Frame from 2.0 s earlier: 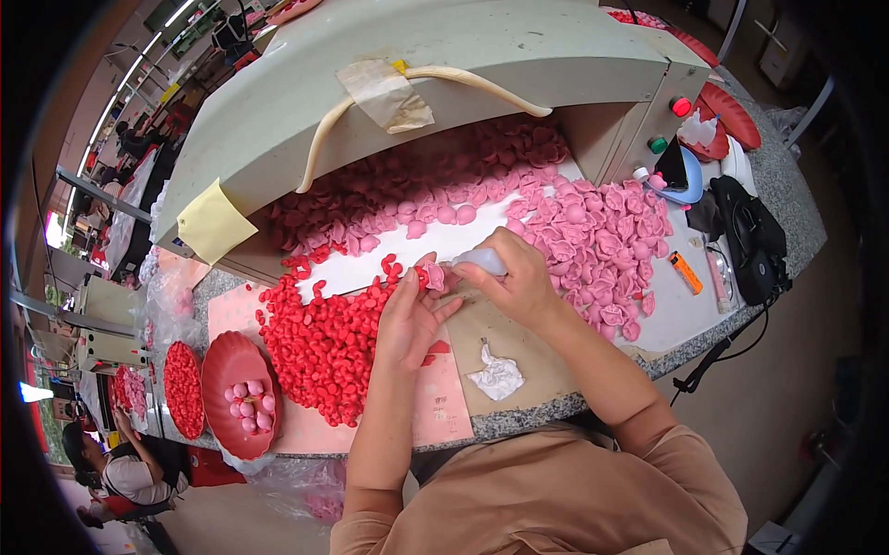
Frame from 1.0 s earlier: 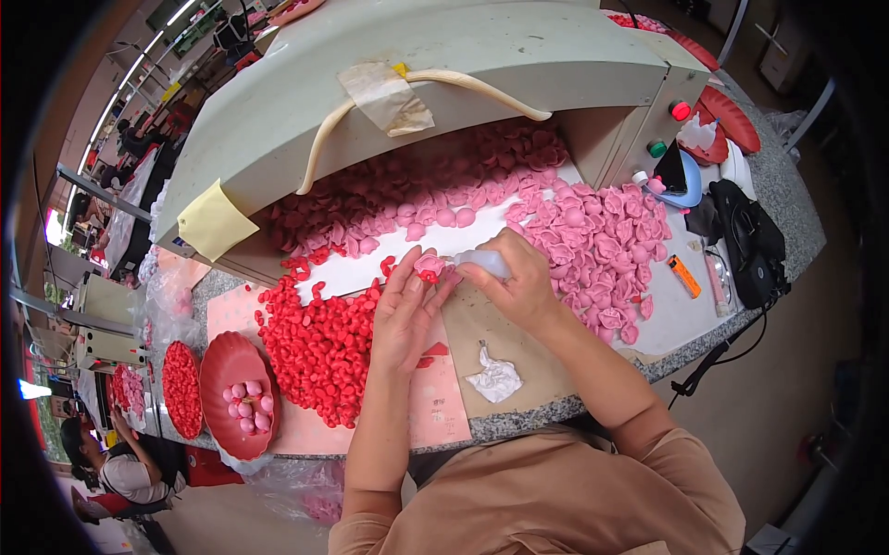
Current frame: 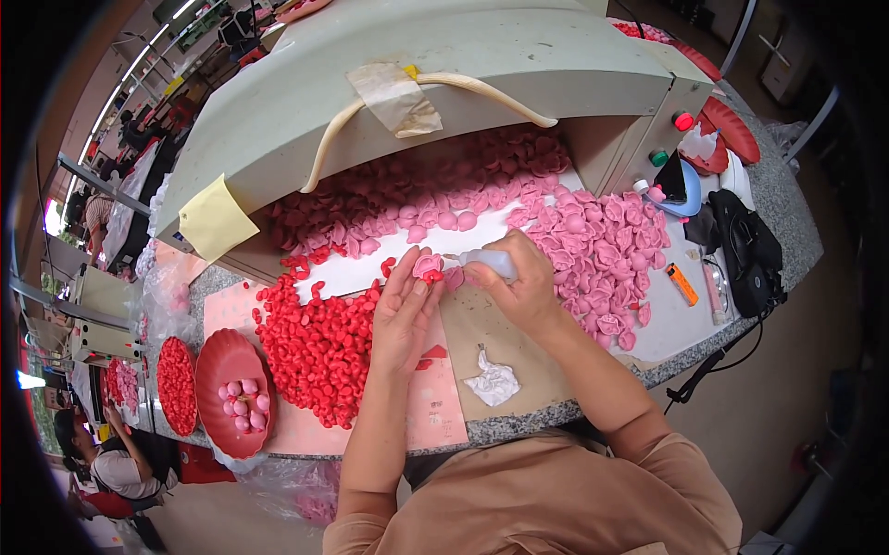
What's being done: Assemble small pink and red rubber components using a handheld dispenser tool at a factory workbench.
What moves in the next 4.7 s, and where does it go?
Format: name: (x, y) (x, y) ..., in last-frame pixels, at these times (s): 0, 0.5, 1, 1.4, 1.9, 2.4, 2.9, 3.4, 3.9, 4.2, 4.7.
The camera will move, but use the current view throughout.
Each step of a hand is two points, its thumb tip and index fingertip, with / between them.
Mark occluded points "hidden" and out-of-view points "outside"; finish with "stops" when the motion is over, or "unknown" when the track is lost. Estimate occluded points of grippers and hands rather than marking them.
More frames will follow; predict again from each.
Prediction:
right hand: (471, 269)/(488, 256) (465, 275)/(484, 262) (465, 271)/(483, 260) (477, 262)/(488, 255) (473, 263)/(489, 257) (474, 262)/(488, 256) (474, 264)/(488, 258) (466, 272)/(482, 262) (486, 253)/(495, 255) (477, 260)/(490, 262) (473, 263)/(489, 263)

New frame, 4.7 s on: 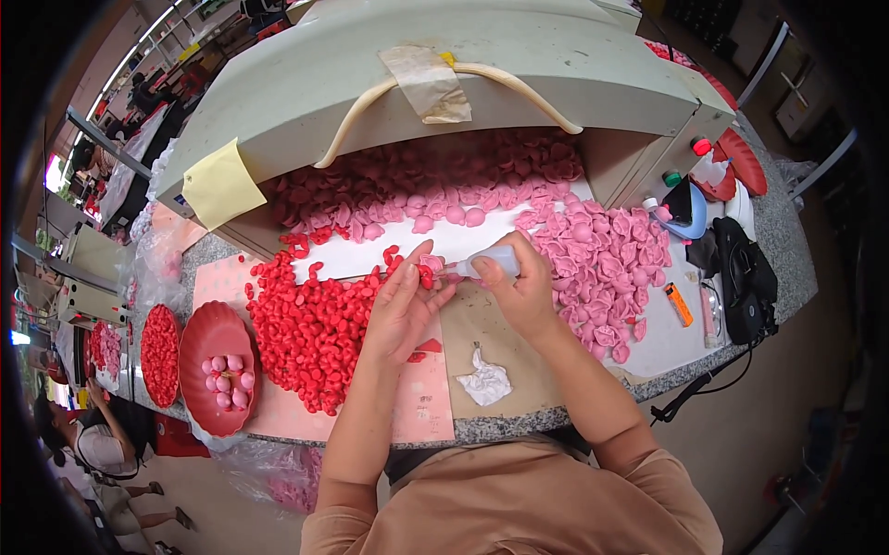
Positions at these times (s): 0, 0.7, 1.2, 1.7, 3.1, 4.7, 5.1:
small translucent glue bottle: (490, 264) (514, 222) (475, 308) (503, 264) (568, 226) (498, 294) (478, 315)
pink toy body with red feet: (429, 268) (386, 242) (306, 246) (308, 258) (354, 259) (382, 255) (399, 261)
pink dome half-shell: hidden hidden hidden (489, 282) (489, 282) (468, 308) (462, 310)
left hand: (410, 266)/(427, 244) (367, 242)/(379, 222) (282, 266)/(301, 233) (286, 270)/(310, 240) (330, 262)/(356, 234) (352, 257)/(383, 237) (368, 260)/(397, 241)
right hand: (477, 261)/(491, 263) (501, 234)/(501, 214) (454, 317)/(450, 309) (478, 268)/(478, 258) (547, 227)/(551, 219) (478, 311)/(479, 291) (465, 327)/(459, 304)

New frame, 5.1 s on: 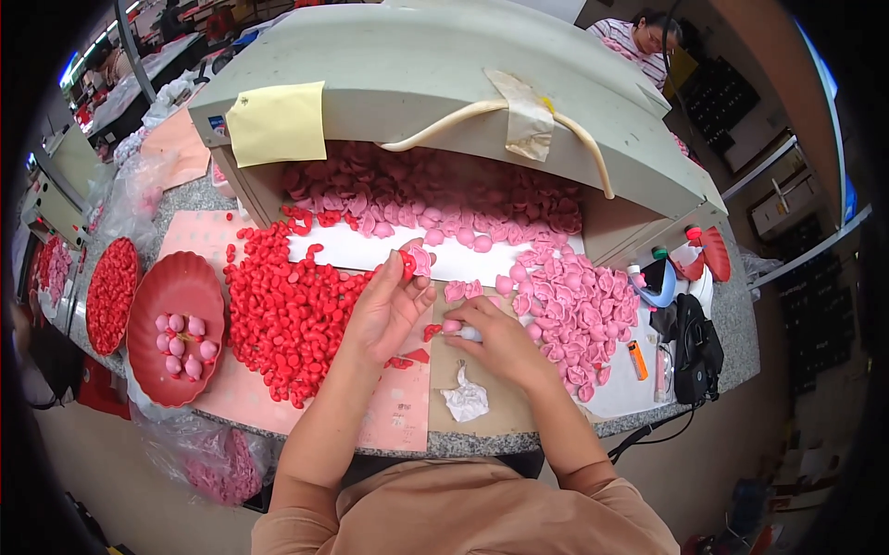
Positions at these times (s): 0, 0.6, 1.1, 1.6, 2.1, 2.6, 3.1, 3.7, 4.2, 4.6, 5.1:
small translucent glue bottle: (469, 333) (503, 310) (492, 310) (497, 312) (494, 318) (486, 307) (490, 315) (496, 307) (495, 312) (495, 318) (496, 320)
pink toy body with red feet: (415, 262) (428, 268) (444, 288) (452, 293) (457, 299) (447, 292) (449, 301) (456, 294) (462, 298) (461, 301) (462, 306)
pink dome half-shell: (451, 325) (467, 299) (456, 291) (458, 293) (461, 302) (448, 292) (448, 302) (452, 293) (452, 297) (451, 301) (451, 306)
left hand: (389, 252)/(416, 242) (406, 258)/(427, 250) (433, 275)/(450, 271) (438, 283)/(450, 277) (457, 310)/(458, 282) (440, 298)/(441, 279) (436, 313)/(435, 283) (443, 301)/(444, 285) (443, 304)/(449, 280) (444, 311)/(448, 284) (444, 313)/(445, 286)
right hand: (455, 342)/(453, 319) (467, 317)/(465, 292) (460, 306)/(463, 278) (462, 308)/(464, 282) (461, 322)/(466, 290) (448, 313)/(455, 275) (450, 320)/(458, 285) (459, 308)/(468, 277) (458, 317)/(462, 282) (458, 317)/(464, 289) (458, 321)/(464, 291)

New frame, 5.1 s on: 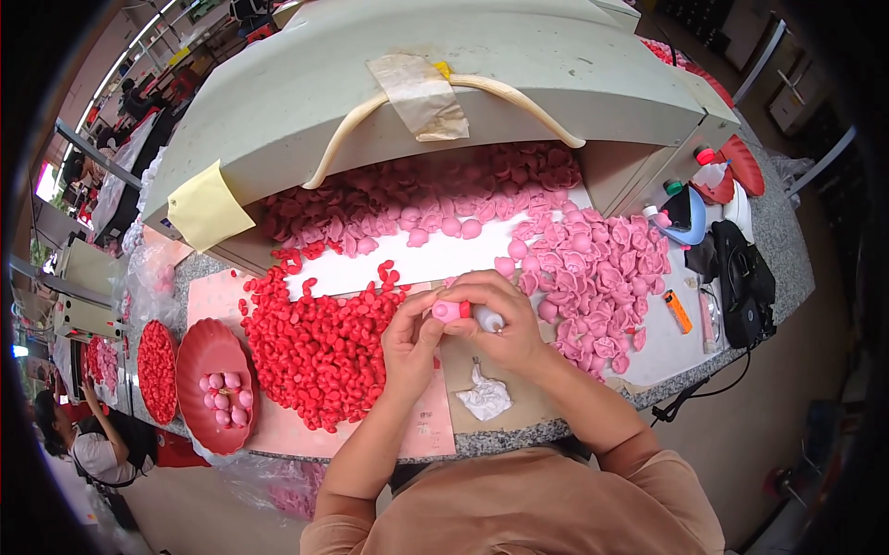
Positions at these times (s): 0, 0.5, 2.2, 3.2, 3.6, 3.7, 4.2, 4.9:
small translucent glue bottle: (489, 319) (487, 311) hidden (449, 303) (467, 316) stops
pink toy body with red feet: (451, 311) (450, 299) (450, 300) (420, 292) (438, 301) (439, 305) (449, 307) (446, 309)
pink dome half-shell: (444, 311) (443, 301) (442, 300) (413, 292) (430, 301) (429, 304) (440, 305) (437, 308)
left hand: (436, 322)/(433, 292) (435, 312)/(434, 289) (429, 308)/(436, 294) (400, 294)/(406, 273) (406, 305)/(413, 284) (407, 308)/(415, 290) (419, 311)/(428, 297) (422, 313)/(428, 300)

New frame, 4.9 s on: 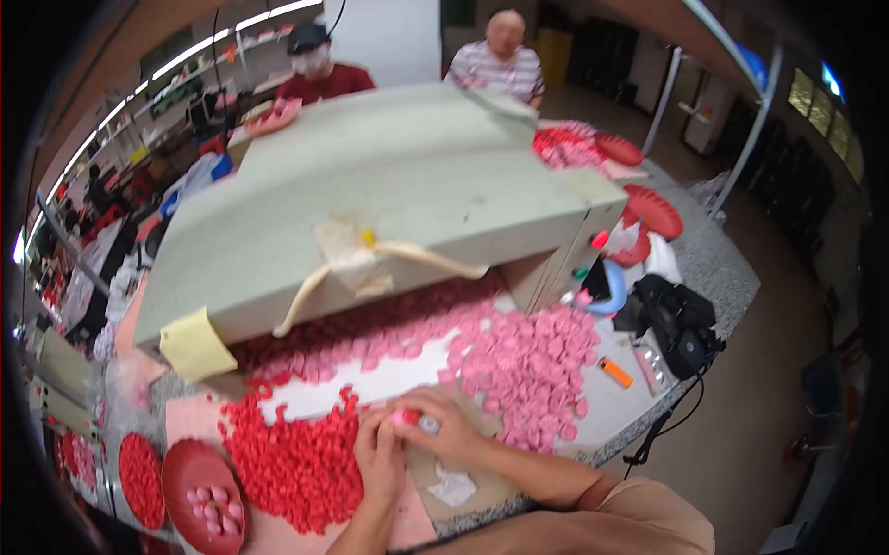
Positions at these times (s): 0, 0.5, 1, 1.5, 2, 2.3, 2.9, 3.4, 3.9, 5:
small translucent glue bottle: (429, 423) (430, 419) (431, 426) (436, 423) (429, 423) (416, 423) (400, 423) (431, 424) stops
pink toy body with red feet: (406, 418) (405, 413) (406, 419) (412, 416) (405, 416) (393, 417) (374, 412) (407, 417) (413, 416) (412, 412)
left hand: (387, 424)/(390, 412) (381, 421)/(384, 407) (385, 428)/(389, 415) (392, 424)/(396, 412) (388, 424)/(392, 412) (375, 422)/(375, 405) (363, 419)/(359, 402) (391, 424)/(395, 415) (398, 424)/(402, 412) (396, 420)/(401, 409)
right hand: (401, 429)/(396, 405) (403, 426)/(395, 404) (402, 433)/(395, 409) (407, 430)/(403, 405) (400, 430)/(397, 406) (390, 427)/(385, 409) (381, 429)/(374, 412) (403, 429)/(398, 406) (410, 428)/(405, 404) (408, 425)/(403, 401)

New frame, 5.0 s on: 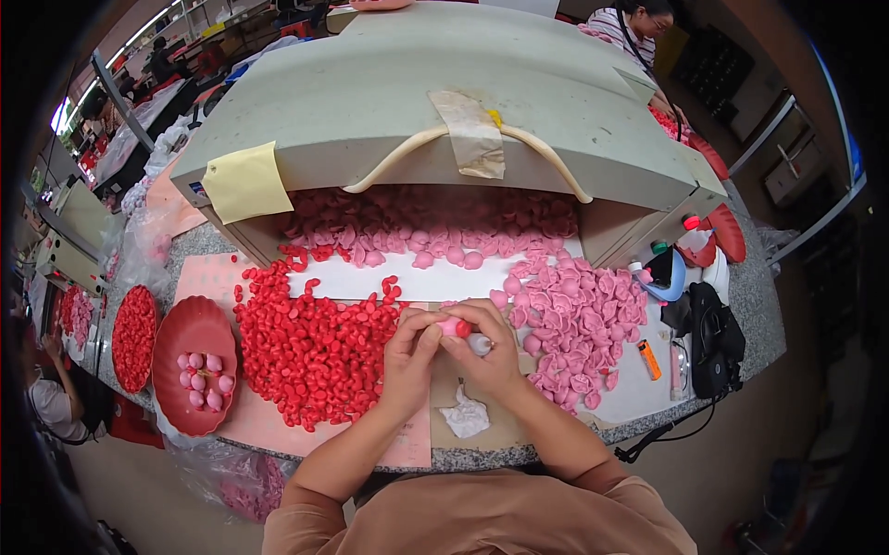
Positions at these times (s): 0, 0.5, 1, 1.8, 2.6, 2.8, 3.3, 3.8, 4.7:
small translucent glue bottle: (479, 344) (480, 360) (481, 351) (480, 348) (485, 332) (488, 331) (482, 335) (483, 338) (490, 321)
pink toy body with red feet: (456, 327) (456, 345) (456, 336) (455, 333) (454, 319) (457, 316) (451, 314) (449, 325) (436, 309)
left hand: (435, 331)/(444, 320) (439, 342)/(446, 333) (438, 339)/(444, 328) (434, 335)/(442, 325) (433, 321)/(434, 293) (436, 323)/(426, 285) (444, 325)/(432, 282) (456, 346)/(448, 296) (427, 319)/(433, 295)
right hand: (447, 340)/(450, 312) (448, 353)/(453, 325) (447, 347)/(453, 320) (446, 346)/(450, 318) (447, 337)/(458, 309) (450, 337)/(459, 309) (452, 336)/(452, 304) (454, 342)/(447, 317) (456, 322)/(450, 305)

